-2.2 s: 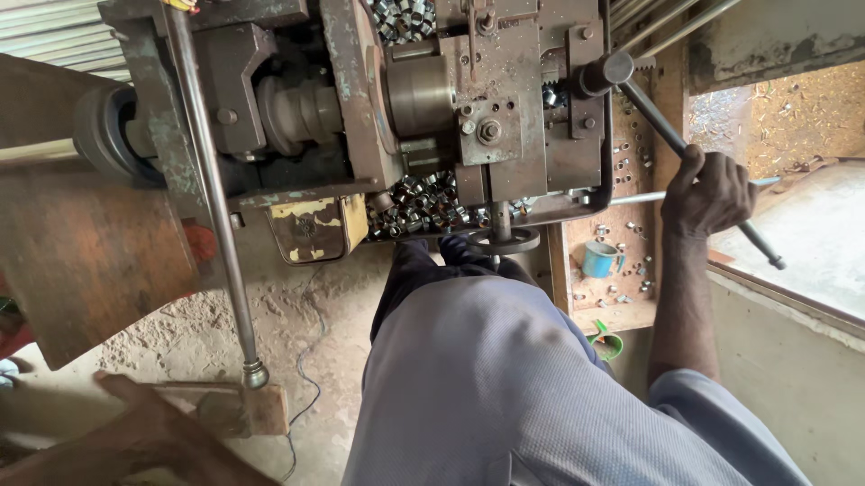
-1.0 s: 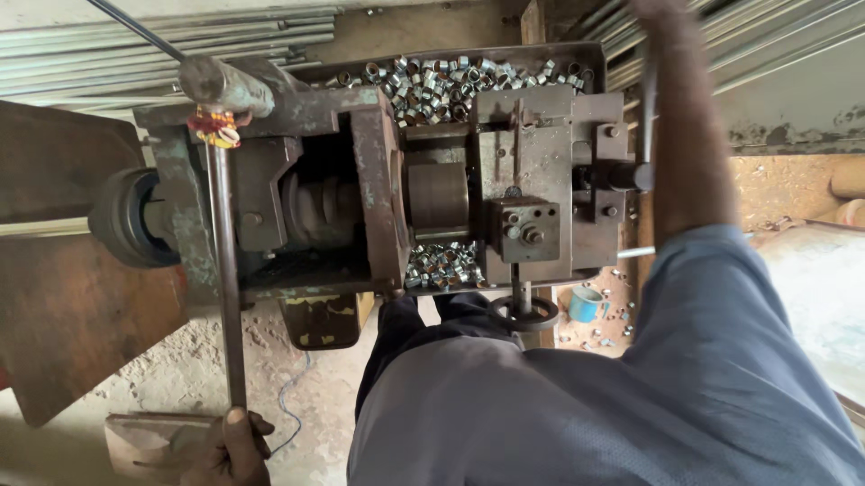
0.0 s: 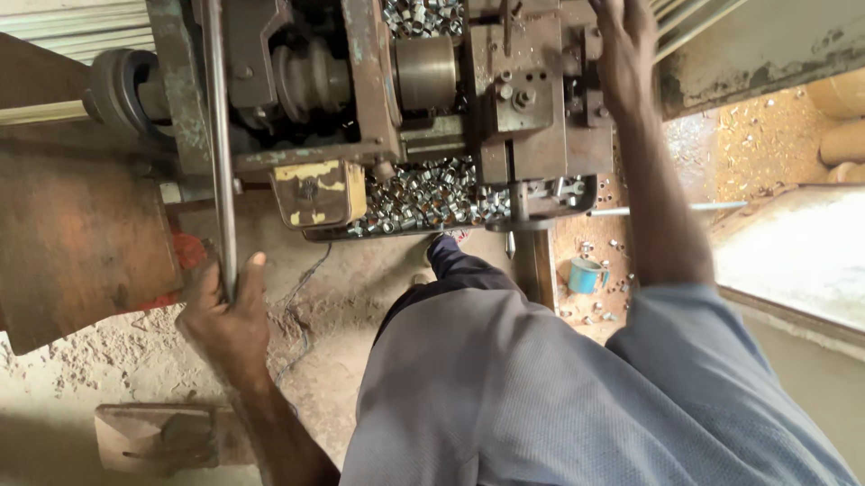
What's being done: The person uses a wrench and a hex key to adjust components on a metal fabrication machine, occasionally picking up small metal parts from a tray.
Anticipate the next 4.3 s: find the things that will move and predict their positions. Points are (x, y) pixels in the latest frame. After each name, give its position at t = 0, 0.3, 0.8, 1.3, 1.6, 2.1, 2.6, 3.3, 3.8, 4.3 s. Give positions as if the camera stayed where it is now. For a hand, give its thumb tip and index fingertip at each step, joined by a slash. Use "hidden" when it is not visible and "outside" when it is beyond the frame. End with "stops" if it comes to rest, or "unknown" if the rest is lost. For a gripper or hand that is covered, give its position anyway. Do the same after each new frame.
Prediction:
silver double open-ended wrench: hidden (553, 179) (553, 179) (553, 179) (553, 179) (543, 188) (533, 197) (601, 165) (519, 180) (485, 128)
dark steel feed lever with round hub: (595, 34) hidden hidden hidden hidden outside stops
long chrome lever with ball end: (220, 135) (221, 140) (194, 166) (192, 184) (179, 217) (190, 137) (200, 126) (216, 137) stops
left hand: (252, 260)/(238, 264) (257, 262)/(239, 268) (235, 269)/(225, 266) (250, 256)/(236, 249) (237, 274)/(239, 275) (246, 268)/(238, 279) (237, 256)/(228, 272) (223, 329)/(234, 265) (472, 193)/(472, 184) (499, 89)/(490, 80)
right hand: outside (578, 275)/(569, 279) (539, 379)/(544, 377) (542, 234)/(541, 234) (549, 168)/(544, 182) (553, 163)/(542, 179) (556, 180)/(549, 184) (620, 180)/(623, 159) (531, 201)/(527, 204) (452, 174)/(441, 159)

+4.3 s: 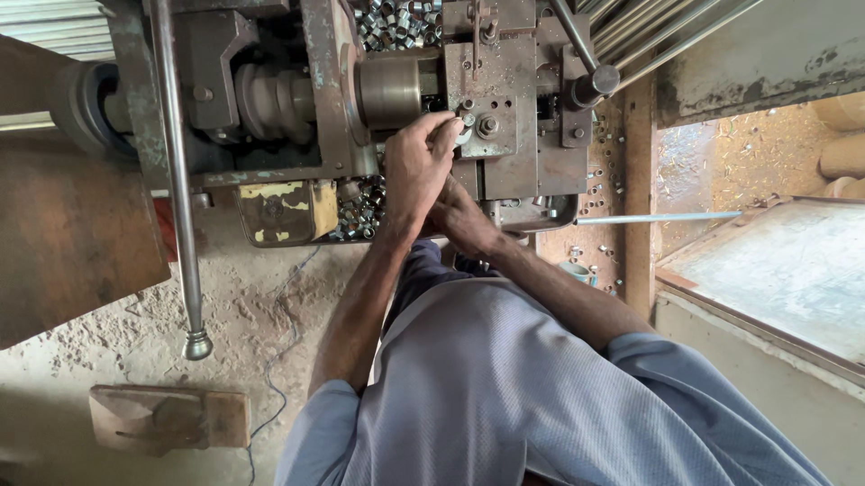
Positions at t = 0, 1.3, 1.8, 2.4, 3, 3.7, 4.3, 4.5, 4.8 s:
silver double open-ended wrench: (450, 157) (451, 147) (470, 160) (466, 146) (492, 150) (508, 121) stops
left hand: (460, 123)/(454, 112) (463, 101)/(449, 113) (463, 115)/(454, 124) (417, 118)/(424, 104) (462, 119)/(454, 108) (462, 106)/(457, 140) (420, 273)/(407, 305) (399, 312)/(392, 346) (407, 334)/(403, 361)
right hand: (417, 201)/(408, 184) (442, 155)/(402, 161) (461, 169)/(459, 190) (483, 169)/(466, 158) (495, 158)/(504, 123) (541, 174)/(539, 165) (573, 218)/(573, 209) (554, 207)/(554, 201) (543, 187)/(551, 176)

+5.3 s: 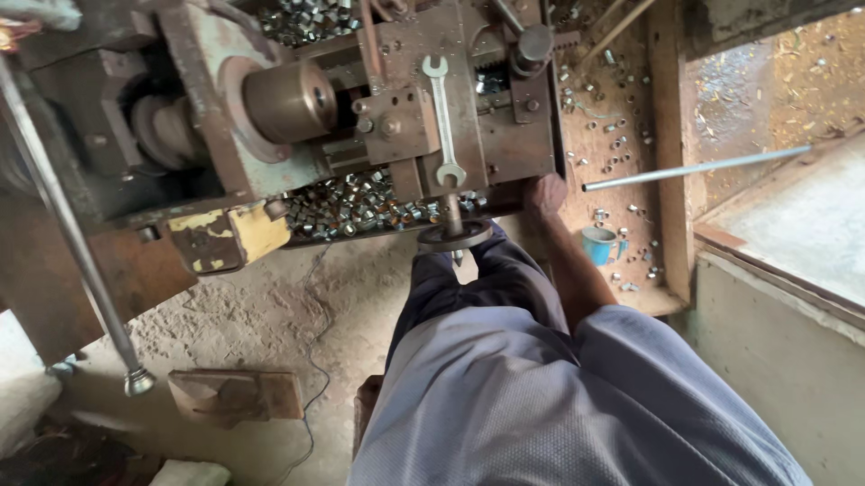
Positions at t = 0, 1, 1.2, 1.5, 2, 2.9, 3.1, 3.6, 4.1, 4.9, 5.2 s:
long silver hex key: hidden (538, 198) (528, 221) (574, 230) (525, 156) (444, 202) (453, 193) (480, 116) (427, 72) (419, 89) (444, 92)
left hand: (390, 357)/(393, 368) (372, 314)/(373, 318) (374, 313)/(374, 314) (372, 312)/(374, 315) (369, 300)/(368, 299) (423, 245)/(435, 246) (431, 240)/(431, 227) (419, 240)/(419, 225) (359, 234)/(367, 225) (360, 165)/(349, 128) (378, 112)/(371, 81)
right hand: (531, 165)/(531, 172) (542, 205)/(545, 215) (538, 231)/(537, 238) (570, 250)/(562, 248) (530, 172)/(530, 162) (426, 204)/(411, 203) (437, 213)/(423, 191) (457, 123)/(435, 110) (404, 83)/(393, 75) (374, 105)/(382, 97) (418, 57)/(420, 68)

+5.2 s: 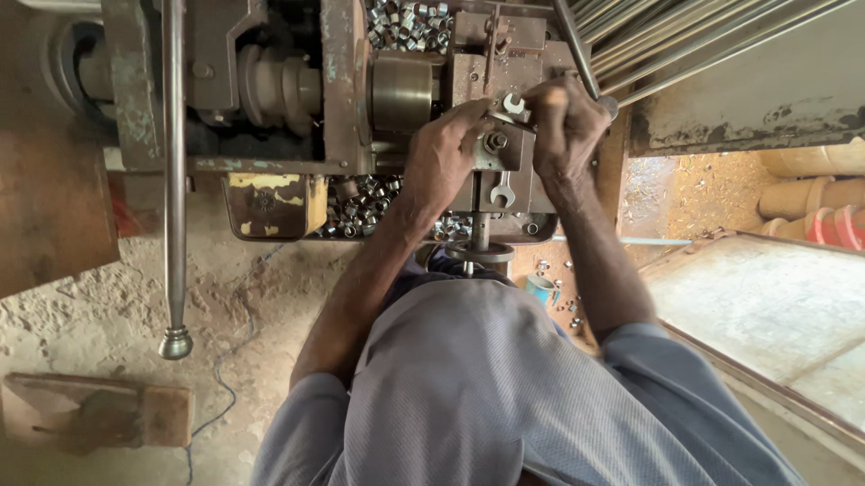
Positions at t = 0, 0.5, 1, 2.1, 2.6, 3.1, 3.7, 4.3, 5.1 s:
long silver hex key: (523, 126) (529, 129) (507, 95) hidden (509, 91) (528, 120) stops
left hand: (480, 127)/(484, 99) (477, 120)/(490, 106) (468, 128)/(482, 111) (385, 229)/(384, 219) (386, 238)/(387, 226) (395, 242)/(398, 234) (465, 138)/(462, 160) (468, 140)/(459, 160) (463, 141)/(464, 145)
right hand: (559, 91)/(534, 101) (613, 227)/(572, 215) (566, 20)/(552, 24) (451, 67)/(448, 18) (515, 94)/(539, 44) (622, 146)/(626, 120) (501, 104)/(522, 90) (486, 114)/(508, 94) (482, 100)/(498, 74)

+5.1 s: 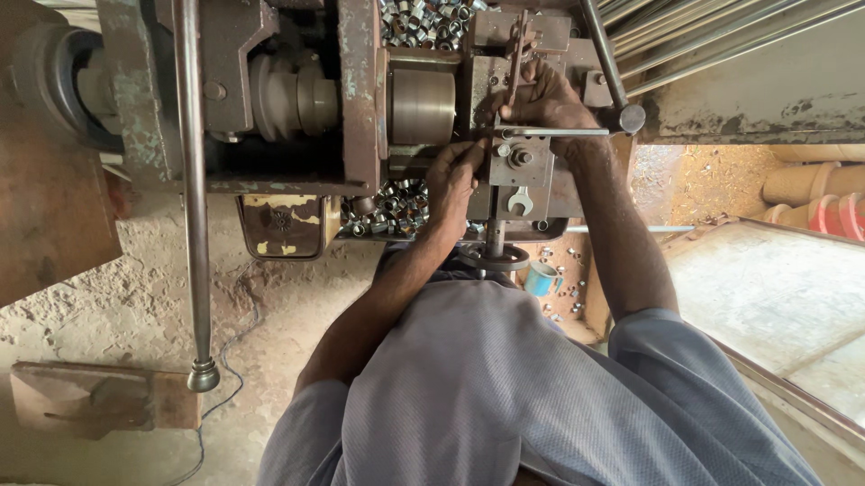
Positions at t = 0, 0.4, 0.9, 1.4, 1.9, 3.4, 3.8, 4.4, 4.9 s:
thin flat metal cutting blade: hidden hidden (492, 109) (535, 136) (583, 166) (563, 193) (537, 219) (539, 217) (541, 230)
left hand: (481, 147)/(481, 151) (478, 148)/(482, 144) (477, 152)/(478, 145) (457, 164)/(460, 151) (448, 184)/(446, 182) (469, 228)/(463, 195) (509, 240)/(517, 220) (525, 252)/(500, 225) (515, 228)/(514, 211)
right hand: (503, 106)/(521, 79) (497, 104)/(501, 73) (518, 88)/(537, 86) (603, 139)/(624, 156) (608, 168)/(627, 187) (584, 192)/(609, 210) (559, 211)/(589, 222) (566, 213)/(593, 225) (573, 238)/(583, 228)

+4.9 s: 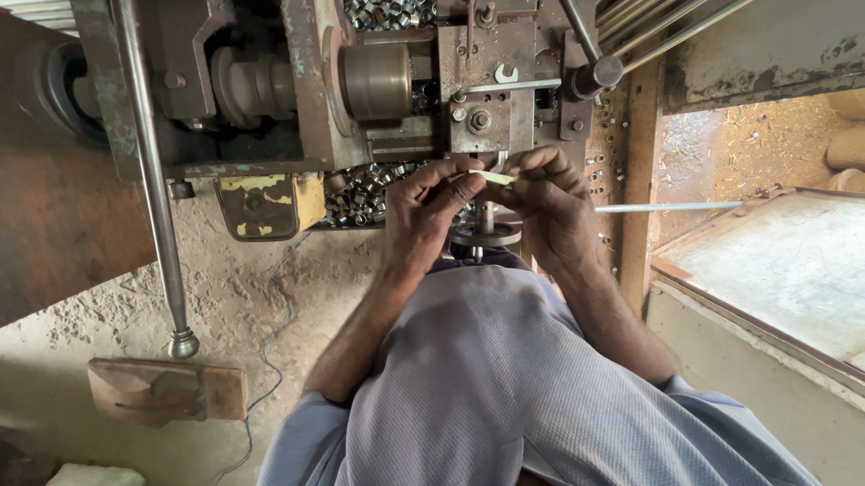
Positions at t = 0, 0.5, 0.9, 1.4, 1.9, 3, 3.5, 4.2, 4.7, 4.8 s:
thin flat metal cutting blade: (493, 177) (491, 196) (488, 187) (485, 190) (484, 189) (516, 134) hidden hidden hidden hidden
left hand: (469, 178)/(468, 162) (487, 199)/(483, 168) (482, 194)/(479, 168) (480, 192)/(478, 172) (480, 193)/(477, 169) (404, 284)/(416, 287) (441, 279)/(439, 264) (451, 269)/(451, 270) stops
right hand: (523, 181)/(532, 170) (499, 201)/(489, 193) (499, 204)/(489, 190) (495, 207)/(495, 182) (494, 207)/(496, 184) (527, 103)/(531, 92) (530, 80)/(532, 68) (553, 96)/(560, 90) stops

